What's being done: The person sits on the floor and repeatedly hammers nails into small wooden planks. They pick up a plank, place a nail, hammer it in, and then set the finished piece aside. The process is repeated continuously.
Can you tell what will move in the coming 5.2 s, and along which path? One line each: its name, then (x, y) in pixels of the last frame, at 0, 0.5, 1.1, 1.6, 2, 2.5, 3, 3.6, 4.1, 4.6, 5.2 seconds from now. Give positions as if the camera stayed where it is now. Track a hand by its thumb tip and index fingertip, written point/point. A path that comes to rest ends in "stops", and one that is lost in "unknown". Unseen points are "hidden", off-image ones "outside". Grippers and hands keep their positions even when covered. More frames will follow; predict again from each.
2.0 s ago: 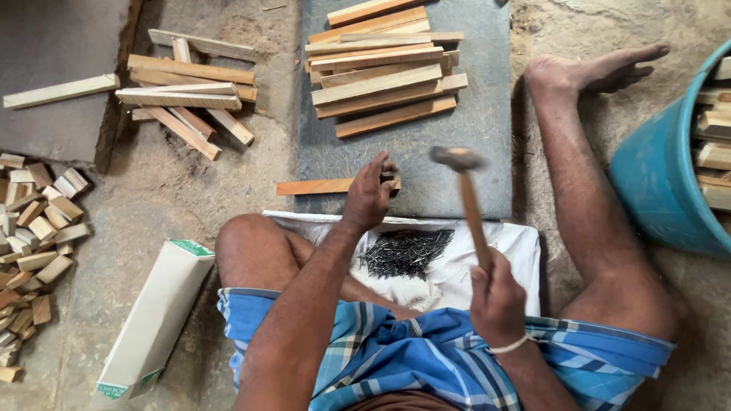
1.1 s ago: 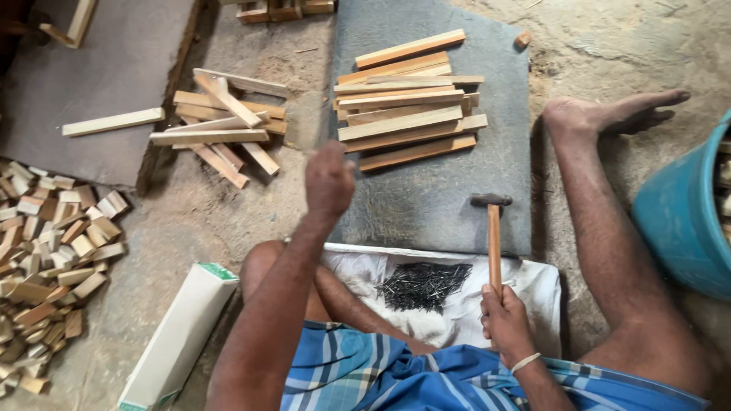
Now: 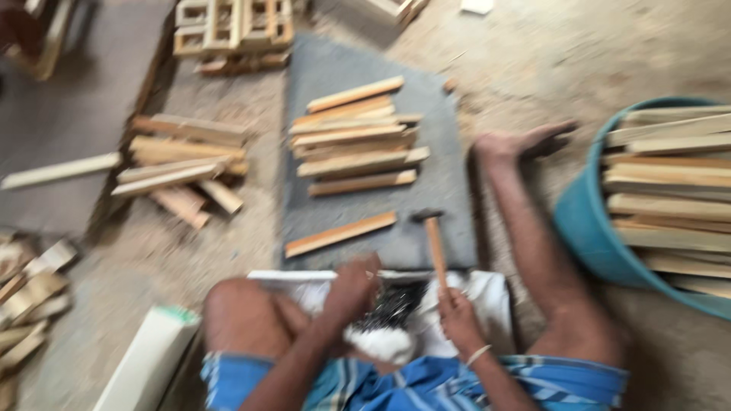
hammer with wooden handle: (437, 257) (392, 266) (435, 266) (425, 246) (436, 242) (426, 247) (444, 258) (425, 264) (429, 262) (423, 249) (479, 276)
orange and cream wooden plank: (340, 233) (340, 233) (334, 228) (328, 226) (324, 227) (324, 228) (343, 232) (324, 234) stops
left hand: (369, 279)/(373, 266) (376, 303)/(381, 292) (364, 230)/(370, 218) (381, 225)/(378, 209) (378, 223)/(377, 204) (375, 229)/(382, 207) (306, 220)/(288, 214) (387, 300)/(397, 294) (370, 234)/(372, 226) (381, 230)/(377, 230) (375, 237)/(369, 210)
right hand: (440, 291)/(438, 302) (398, 305)/(402, 309) (435, 296)/(429, 300) (434, 292)/(442, 286) (446, 295)/(453, 283) (437, 291)/(439, 290) (440, 295)/(442, 306) (425, 300)/(427, 309) (427, 295)/(427, 305) (431, 295)/(439, 291) (446, 298)/(454, 289)

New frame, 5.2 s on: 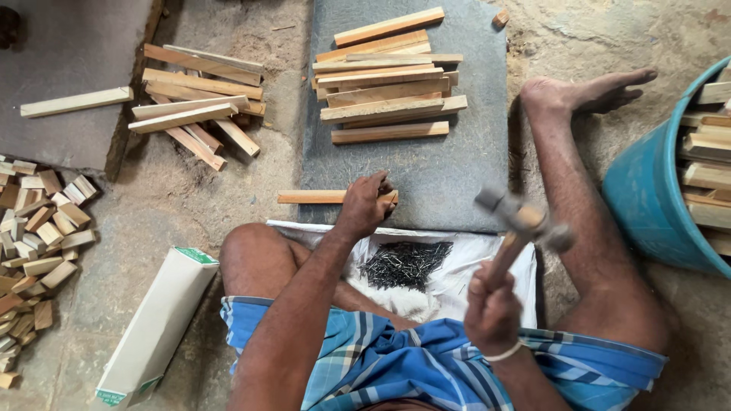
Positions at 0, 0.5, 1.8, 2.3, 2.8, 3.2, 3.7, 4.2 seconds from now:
hammer with wooden handle: (507, 253) (471, 225) (461, 235) (446, 237) (456, 237) (458, 234) (440, 227) (444, 232)
orange and cream wooden plank: (337, 196) (256, 159) (187, 122) stops
pinkish tan wooden plank: (389, 132) (389, 132) (389, 132) (389, 132) (389, 132) (339, 193) stops
left hand: (392, 204)/(388, 174) (320, 157)/(325, 148) (355, 212)/(362, 205) (405, 272)/(416, 267) (393, 230)/(403, 217) (395, 189)/(400, 173) (395, 189)/(396, 178) (385, 191)/(384, 166)
right hand: (469, 275)/(478, 265) (471, 266)/(472, 274) (458, 273)/(457, 286) (445, 275)/(446, 288) (447, 274)/(447, 282) (448, 271)/(449, 280) (448, 271)/(461, 267) (452, 274)/(464, 261)

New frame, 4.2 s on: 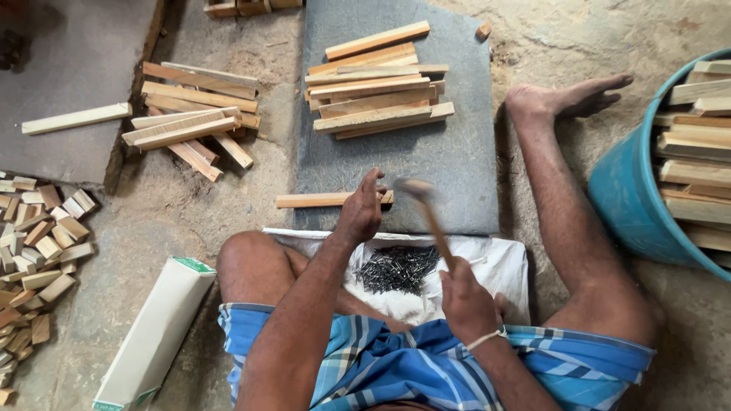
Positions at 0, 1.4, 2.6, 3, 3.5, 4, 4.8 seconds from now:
hammer with wooden handle: (436, 231) (439, 236) (440, 232) (422, 234) (425, 230) (468, 227) (463, 231)
pinkish tan wooden plank: (335, 200) (325, 206) (323, 204) (327, 205) (327, 203) (195, 114) (179, 137)
left hand: (379, 194)/(376, 169) (394, 269)/(401, 265) (381, 204)/(382, 187) (383, 203)/(382, 189) (368, 207)/(376, 179) (309, 141)/(307, 119) (356, 235)/(369, 223)
right hand: (446, 272)/(457, 259) (436, 275)/(437, 283) (442, 271)/(444, 279) (439, 274)/(450, 264) (445, 274)/(455, 268) (462, 267)/(461, 280) (458, 270)/(458, 284)

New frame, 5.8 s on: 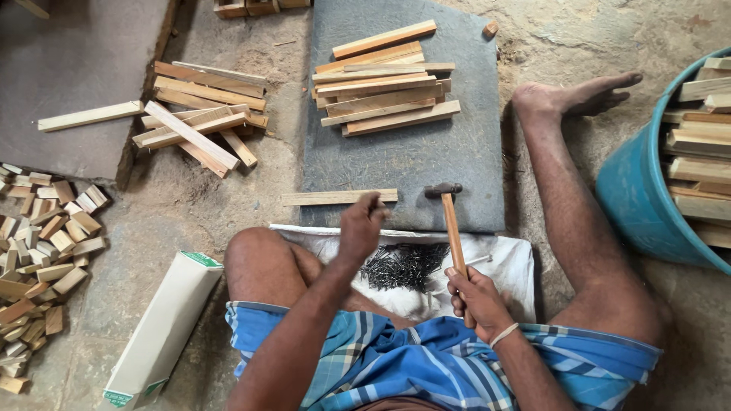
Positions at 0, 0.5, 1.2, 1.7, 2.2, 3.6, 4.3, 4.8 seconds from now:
hammer with wooden handle: (453, 235) (454, 235) (448, 225) (485, 229) (453, 231) (449, 237) (446, 222) (510, 265)
left hand: (386, 212)/(386, 203) (385, 196)/(387, 185) (391, 187)/(392, 182) (385, 190)/(387, 174) (393, 184)/(397, 171) (394, 217)/(397, 205) (390, 190)/(388, 183) (378, 193)/(379, 170)
right hand: (450, 273)/(450, 281) (448, 270)/(446, 278) (452, 271)/(460, 269) (472, 278)/(477, 270) (454, 269)/(454, 277) (445, 271)/(449, 284) (450, 269)/(459, 265) (469, 280)/(476, 268)

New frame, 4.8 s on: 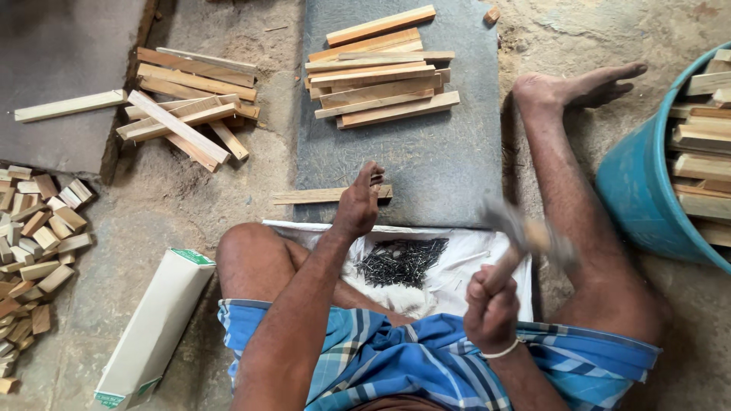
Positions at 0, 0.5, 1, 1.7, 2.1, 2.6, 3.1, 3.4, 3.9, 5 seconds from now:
hammer with wooden handle: (508, 263) (460, 220) (461, 223) (468, 229) (445, 242) (442, 235) (445, 234) (441, 221) (457, 219) (459, 231)
pale grainy wooden plank: (332, 195) (284, 165) (189, 99) stops
cream plank with orange streak: hidden hidden hidden (371, 201) (333, 207) (333, 207) (331, 197) (330, 195) (326, 200) (340, 143)
reddish-brown and beige wooden plank: (399, 110) (399, 110) (410, 110) (420, 124) stops
slim beige wooden plank: (375, 104) (375, 104) (392, 106) (406, 121) stops
left hand: (373, 187)/(375, 164) (328, 164)/(329, 158) (347, 135)/(338, 109) (326, 213)/(329, 209) (401, 268)/(405, 263) (398, 242)/(398, 232) (383, 193)/(386, 178) (384, 191)/(385, 182) (373, 196)/(378, 172) (347, 154)/(343, 144)
right hand: (467, 278)/(474, 266) (462, 262)/(457, 268) (451, 261)/(450, 271) (458, 262)/(458, 275) (442, 279)/(443, 293) (439, 271)/(440, 283) (441, 269)/(441, 281) (446, 267)/(452, 269) (459, 272)/(470, 260) (460, 268)/(453, 279)

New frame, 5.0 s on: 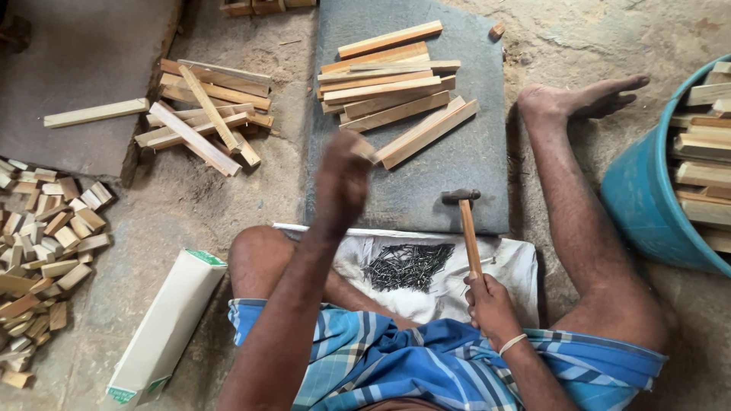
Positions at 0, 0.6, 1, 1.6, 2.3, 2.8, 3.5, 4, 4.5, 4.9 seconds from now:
hammer with wooden handle: (471, 240) (447, 242) (458, 241) (458, 241) (446, 231) (484, 266) (482, 233) (483, 235) (456, 237) (459, 237)
cream plank with orange streak: (359, 151) (347, 206) (347, 206) (347, 206) (345, 206) (347, 206) (218, 189) stops
reddish-brown and beige wooden plank: (429, 134) (429, 134) (429, 134) (429, 134) (429, 134) (429, 134) (429, 134) (407, 179) (355, 201) (355, 201)
left hand: (364, 161)/(360, 152) (389, 244)/(392, 229) (399, 262)/(409, 252) (379, 208)/(382, 203) (403, 205)/(400, 189) (402, 214)/(391, 172) (373, 159)/(364, 133) (365, 190)/(369, 189) (403, 269)/(409, 253) (405, 274)/(418, 265)
right hand: (471, 277)/(464, 288) (451, 279)/(452, 292) (454, 278)/(456, 290) (453, 277)/(455, 288) (456, 276)/(468, 270) (469, 279)/(482, 263) (472, 271)/(471, 283) (471, 270)/(473, 282) (454, 275)/(457, 286) (455, 277)/(457, 287)

